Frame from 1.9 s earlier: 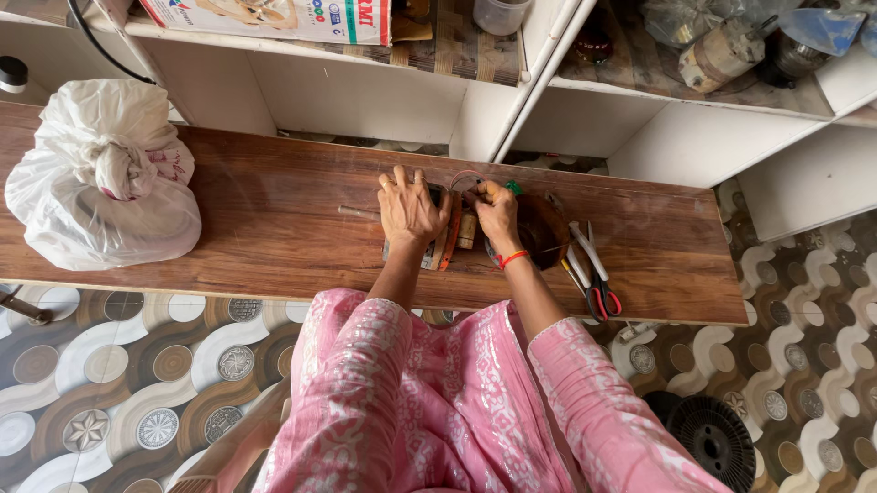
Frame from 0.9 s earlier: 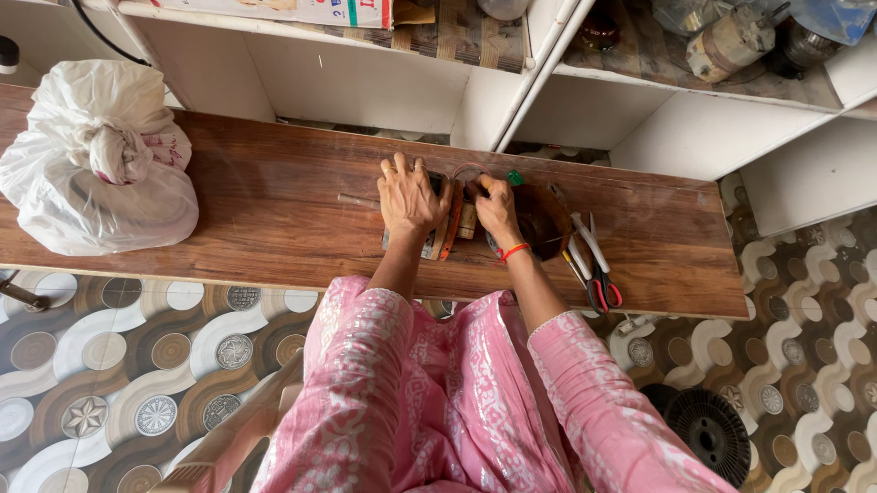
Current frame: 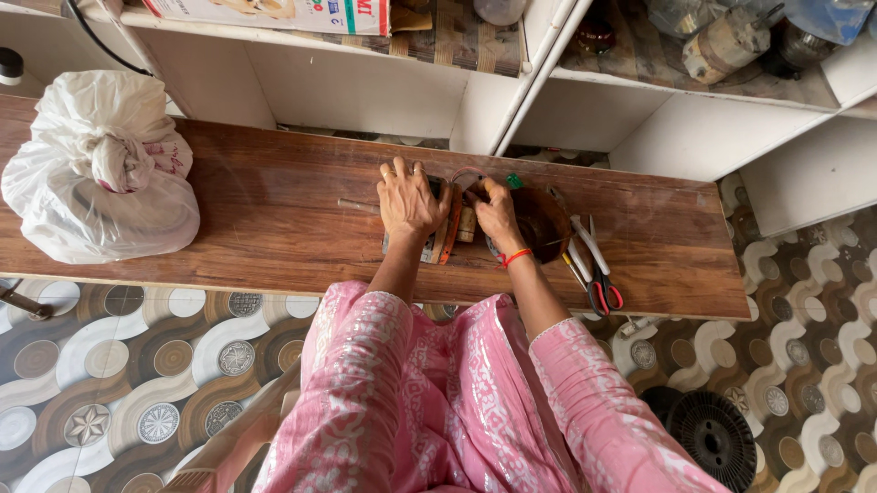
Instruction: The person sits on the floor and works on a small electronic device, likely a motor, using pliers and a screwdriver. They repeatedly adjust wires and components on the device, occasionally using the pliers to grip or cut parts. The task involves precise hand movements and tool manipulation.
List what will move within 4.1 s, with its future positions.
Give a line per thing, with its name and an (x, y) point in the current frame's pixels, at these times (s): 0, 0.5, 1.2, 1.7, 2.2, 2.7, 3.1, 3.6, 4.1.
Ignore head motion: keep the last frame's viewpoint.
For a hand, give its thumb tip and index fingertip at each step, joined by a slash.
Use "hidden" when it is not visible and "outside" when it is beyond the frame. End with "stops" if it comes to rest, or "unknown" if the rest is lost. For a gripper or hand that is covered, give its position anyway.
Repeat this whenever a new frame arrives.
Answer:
right hand: (475, 197)/(472, 191) (490, 206)/(475, 187) (487, 202)/(472, 186) (475, 199)/(475, 193) (475, 200)/(471, 189) (474, 200)/(473, 192) (475, 194)/(476, 192) (471, 200)/(468, 190) (480, 202)/(479, 187)

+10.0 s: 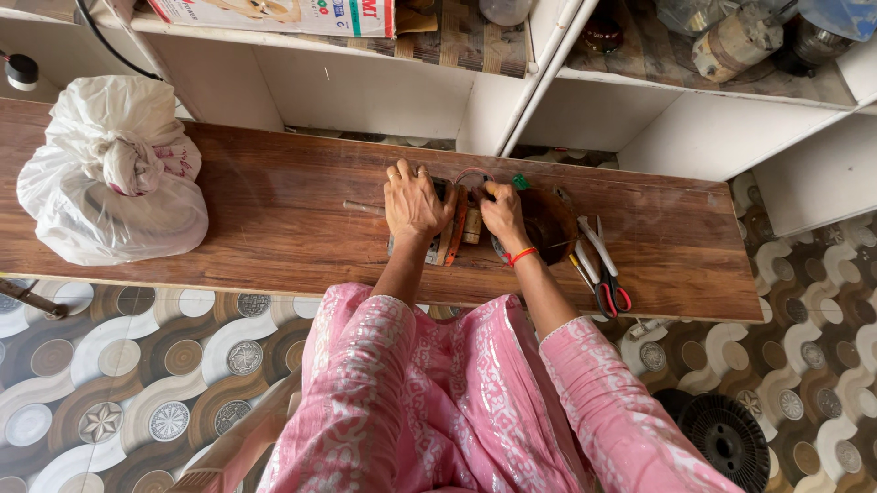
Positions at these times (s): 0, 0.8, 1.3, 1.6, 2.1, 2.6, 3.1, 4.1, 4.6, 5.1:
left hand: (455, 188)/(418, 182) (455, 185)/(415, 177) (456, 187)/(417, 181) (454, 187)/(409, 182) (471, 206)/(407, 184) stops
right hand: (484, 196)/(485, 185) (480, 196)/(480, 186) (480, 195)/(480, 192) (480, 197)/(479, 190) (481, 201)/(476, 194) (474, 188)/(477, 188) stops

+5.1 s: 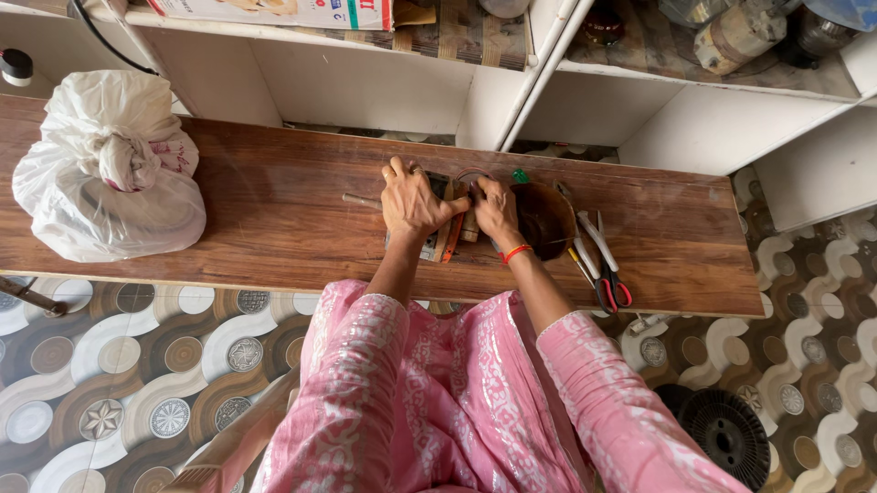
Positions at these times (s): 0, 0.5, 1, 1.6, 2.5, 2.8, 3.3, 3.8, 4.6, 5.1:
left hand: (468, 202)/(409, 177) (468, 203)/(416, 195) (467, 200)/(416, 189) (467, 201)/(415, 188) (467, 200)/(413, 190) (467, 202)/(415, 192) (469, 203)/(415, 198) (466, 201)/(414, 193) (467, 199)/(416, 189) (470, 200)/(416, 198)
right hand: (475, 181)/(479, 179) (477, 183)/(479, 188) (477, 187)/(477, 187) (478, 192)/(480, 188) (479, 188)/(482, 193) (476, 187)/(482, 182) (484, 194)/(483, 175) (479, 192)/(481, 178) (474, 182)/(479, 194) (486, 199)/(483, 178)

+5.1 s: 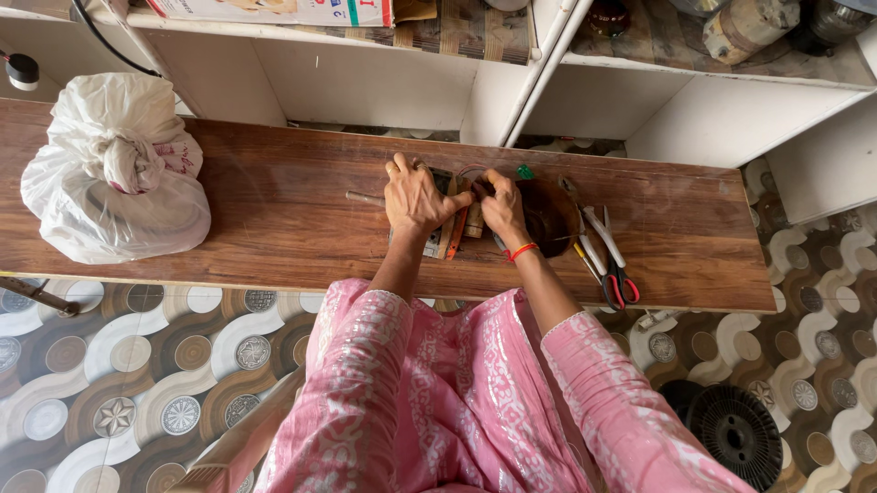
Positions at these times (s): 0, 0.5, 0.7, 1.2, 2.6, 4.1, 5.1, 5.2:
white-handled pliers: (592, 229) (592, 229) (592, 229) (592, 229) (592, 229) (587, 220) (547, 189) (537, 200)
left hand: (472, 198)/(418, 197) (470, 197)/(418, 188) (470, 197)/(419, 194) (473, 195)/(417, 175) (472, 198)/(418, 192) (456, 175)/(412, 178) (452, 176)/(417, 186) (450, 176)/(416, 188)
right hand: (489, 196)/(486, 175) (477, 184)/(479, 185) (483, 189)/(485, 188) (478, 174)/(484, 172) (484, 191)/(482, 171) (578, 243)/(602, 225) (587, 224)/(580, 200) (577, 228)/(567, 199)

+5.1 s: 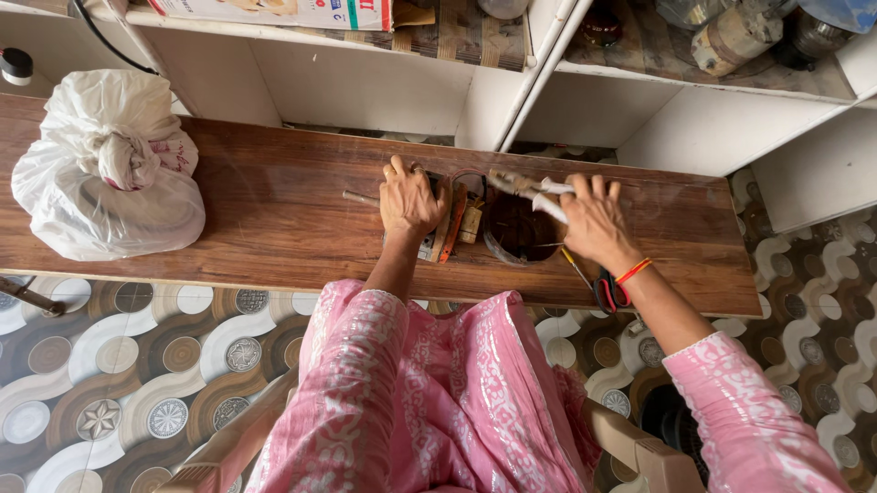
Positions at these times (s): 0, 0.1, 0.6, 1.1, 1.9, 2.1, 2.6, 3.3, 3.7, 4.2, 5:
white-handled pliers: (540, 193) (530, 203) (524, 205) (528, 211) (527, 208) (528, 214) (532, 203) (528, 209) (528, 220) (531, 205) (528, 212)
left hand: (447, 178)/(412, 188) (445, 179)/(411, 190) (448, 176)/(411, 185) (459, 190)/(412, 200) (457, 184)/(415, 188) (457, 187)/(417, 195) (459, 182)/(416, 192) (459, 182)/(418, 190) (458, 185)/(416, 194) (460, 182)/(412, 184) (465, 210)/(406, 156)
right hand: (578, 228)/(572, 205) (568, 232)/(559, 203) (553, 224)/(549, 202) (567, 230)/(548, 221) (550, 225)/(550, 210) (562, 235)/(550, 225) (567, 232)/(558, 213) (557, 227)/(555, 213) (560, 241)/(541, 240) (556, 220)/(555, 202) (557, 226)/(553, 217)

